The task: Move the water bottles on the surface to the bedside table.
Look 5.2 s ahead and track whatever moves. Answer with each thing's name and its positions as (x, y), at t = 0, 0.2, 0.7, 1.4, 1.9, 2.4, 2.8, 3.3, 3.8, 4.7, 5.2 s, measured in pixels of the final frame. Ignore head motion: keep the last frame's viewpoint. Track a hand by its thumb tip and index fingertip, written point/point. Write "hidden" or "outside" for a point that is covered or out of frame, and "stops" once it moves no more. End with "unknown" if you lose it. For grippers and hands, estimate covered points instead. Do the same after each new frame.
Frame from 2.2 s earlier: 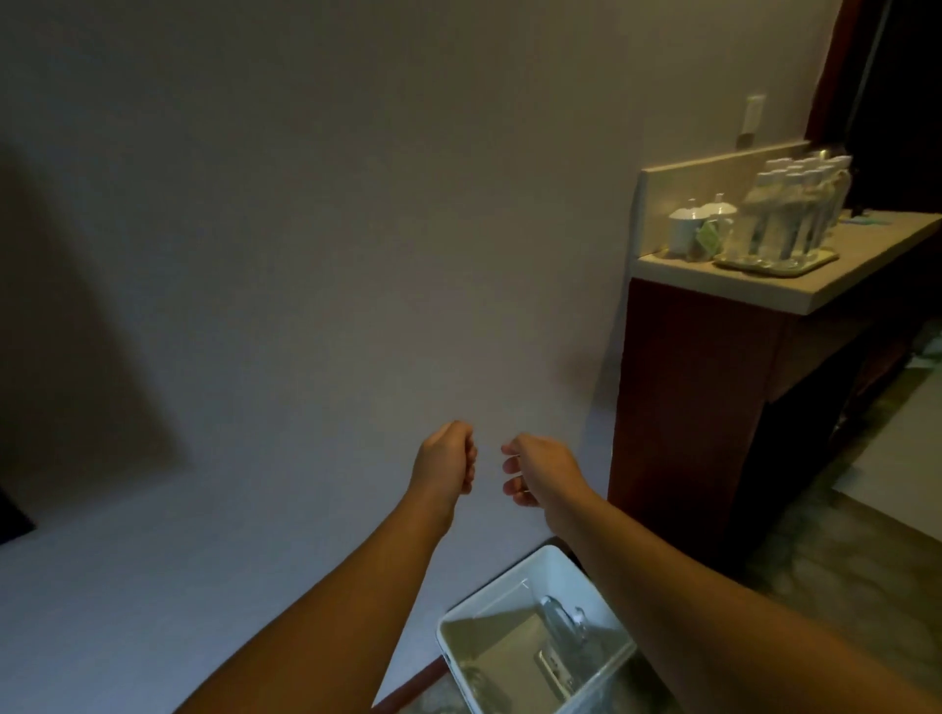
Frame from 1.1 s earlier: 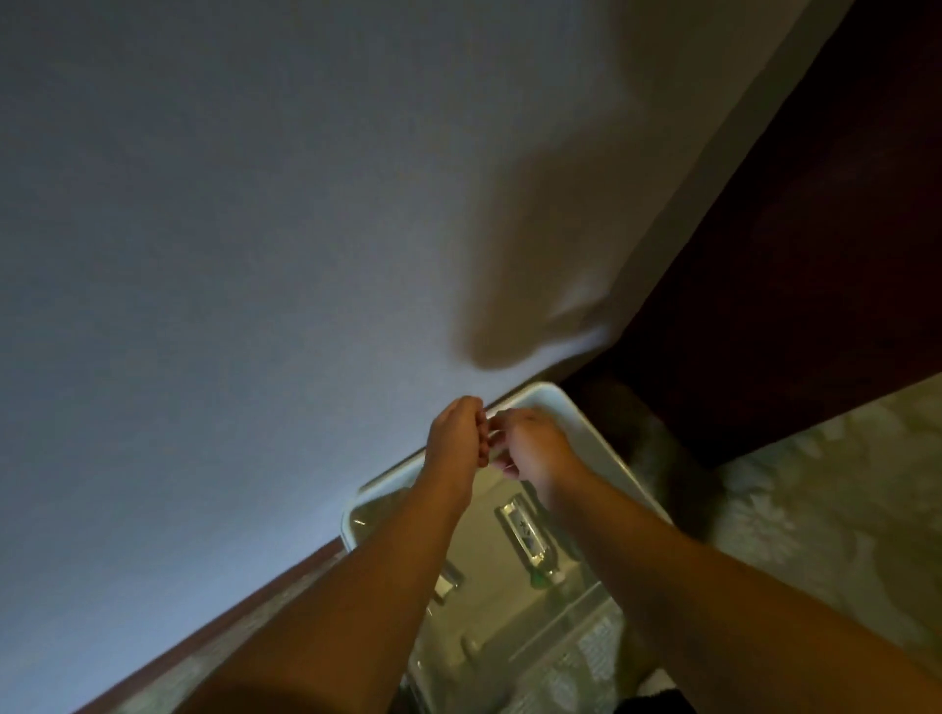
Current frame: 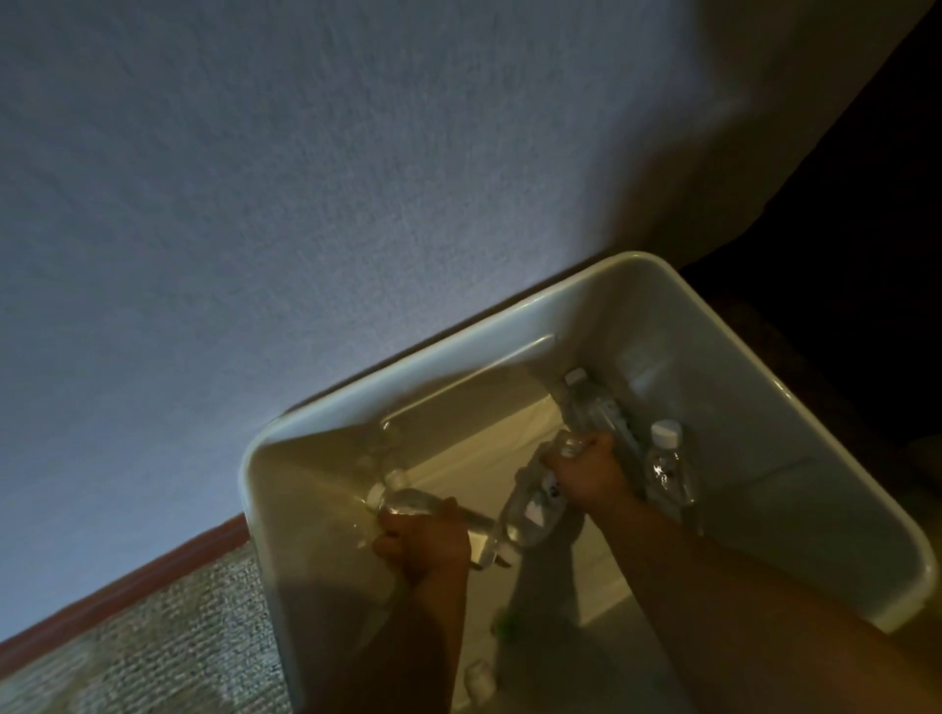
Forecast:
clear water bottle with white cap: (439, 523) (445, 523) (583, 491) hidden hidden hidden hidden hidden hidden hidden hidden
clear water bottle with white cap: (539, 495) (545, 527) (745, 497) hidden hidden hidden hidden hidden hidden hidden hidden
right hand: (546, 454)/(580, 442) (555, 469)/(584, 466) unknown

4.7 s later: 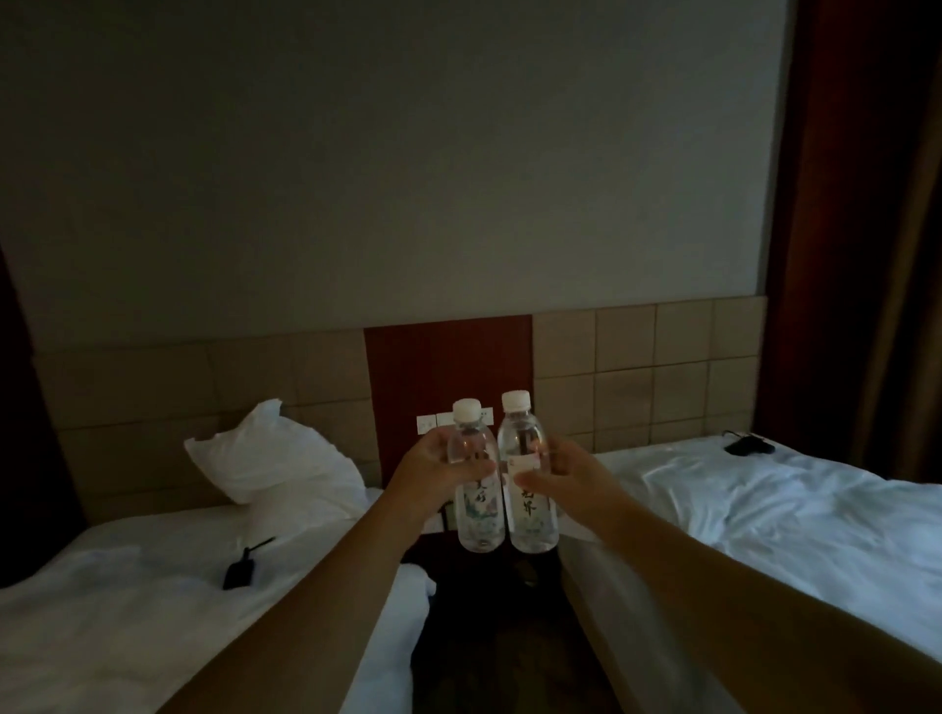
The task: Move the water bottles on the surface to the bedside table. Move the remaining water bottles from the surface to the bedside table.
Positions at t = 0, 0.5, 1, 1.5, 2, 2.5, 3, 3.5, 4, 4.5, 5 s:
clear water bottle with white cap: (475, 478) (476, 400) (484, 392) (480, 434) (480, 464) (479, 467) (479, 475) hidden hidden hidden hidden
clear water bottle with white cap: (527, 476) (500, 390) (502, 377) (490, 408) (490, 432) (491, 440) (489, 440) (489, 440) hidden hidden hidden
left hand: (495, 468)/(476, 441) (489, 389)/(476, 376) (494, 386)/(480, 374) (487, 432)/(476, 424) (488, 465)/(481, 455) (485, 470)/(477, 459) (482, 484)/(464, 476) (421, 435)/(420, 434) (334, 395)/(327, 392) (299, 456)/(288, 445) unknown
right hand: (517, 476)/(522, 450) (501, 406)/(503, 394) (502, 399)/(502, 392) (496, 437)/(493, 427) (491, 467)/(491, 454) (489, 471)/(493, 460) (504, 484)/(503, 482) (438, 444)/(440, 446) (339, 399)/(345, 402) (226, 474)/(238, 478) unknown

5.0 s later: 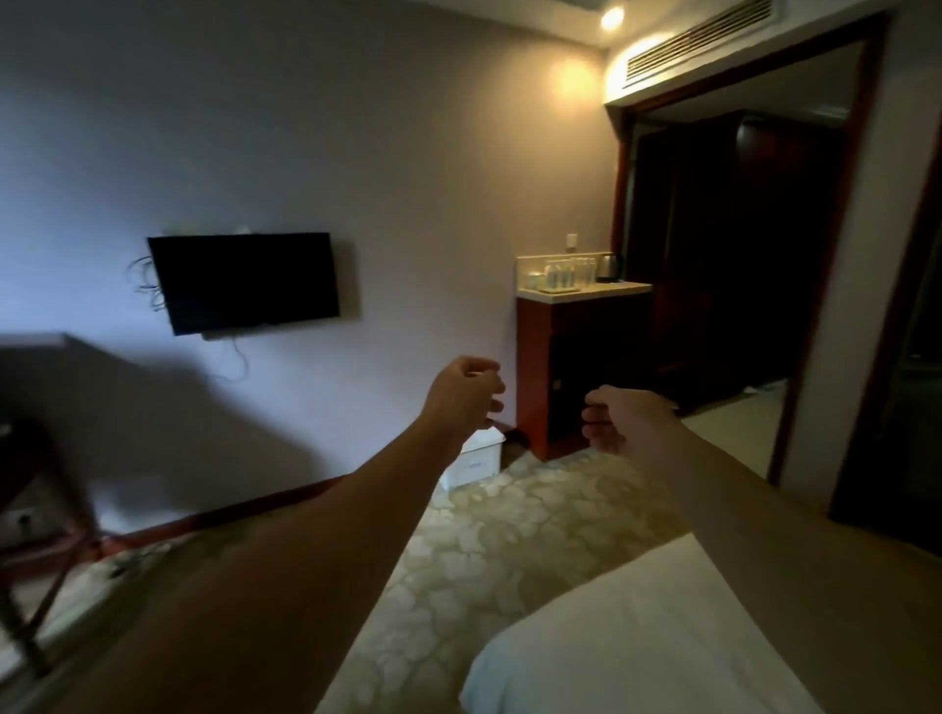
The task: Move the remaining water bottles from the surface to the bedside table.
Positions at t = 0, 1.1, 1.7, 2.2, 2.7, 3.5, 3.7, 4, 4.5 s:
clear water bottle with white cap: hidden (478, 451) (478, 451) (478, 451) (478, 451) (480, 458) (475, 458) (470, 430) (517, 348)
clear water bottle with white cap: hidden (483, 447) (483, 447) (483, 447) (483, 447) (487, 462) (482, 454) (480, 428) (525, 347)
left hand: (491, 380)/(500, 368) (405, 312)/(408, 309) (401, 305)/(402, 302) (427, 319)/(429, 318) (451, 379)/(452, 378) (482, 454)/(479, 460) (481, 451)/(479, 456) (473, 425)/(475, 426) (517, 345)/(521, 344)
right hand: (591, 399)/(585, 407) (444, 317)/(442, 319) (428, 305)/(426, 305) (445, 324)/(445, 326) (470, 388)/(467, 387) (481, 458)/(488, 461) (477, 449)/(481, 453) (481, 421)/(478, 426) (522, 340)/(527, 345)

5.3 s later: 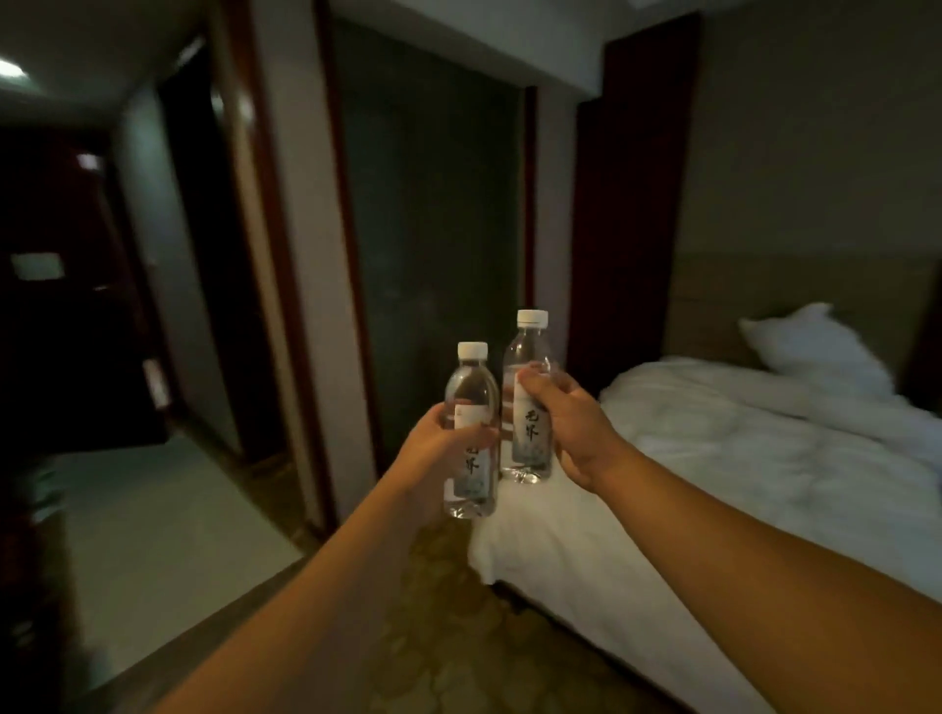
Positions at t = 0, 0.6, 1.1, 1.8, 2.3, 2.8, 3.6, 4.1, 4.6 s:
clear water bottle with white cap: (471, 433) outside outside outside outside outside outside outside outside
clear water bottle with white cap: (528, 399) outside outside outside outside outside outside outside outside
left hand: (495, 433)/(480, 407) outside outside outside outside outside outside outside outside
right hand: (522, 376)/(519, 368) outside outside outside outside outside outside outside outside

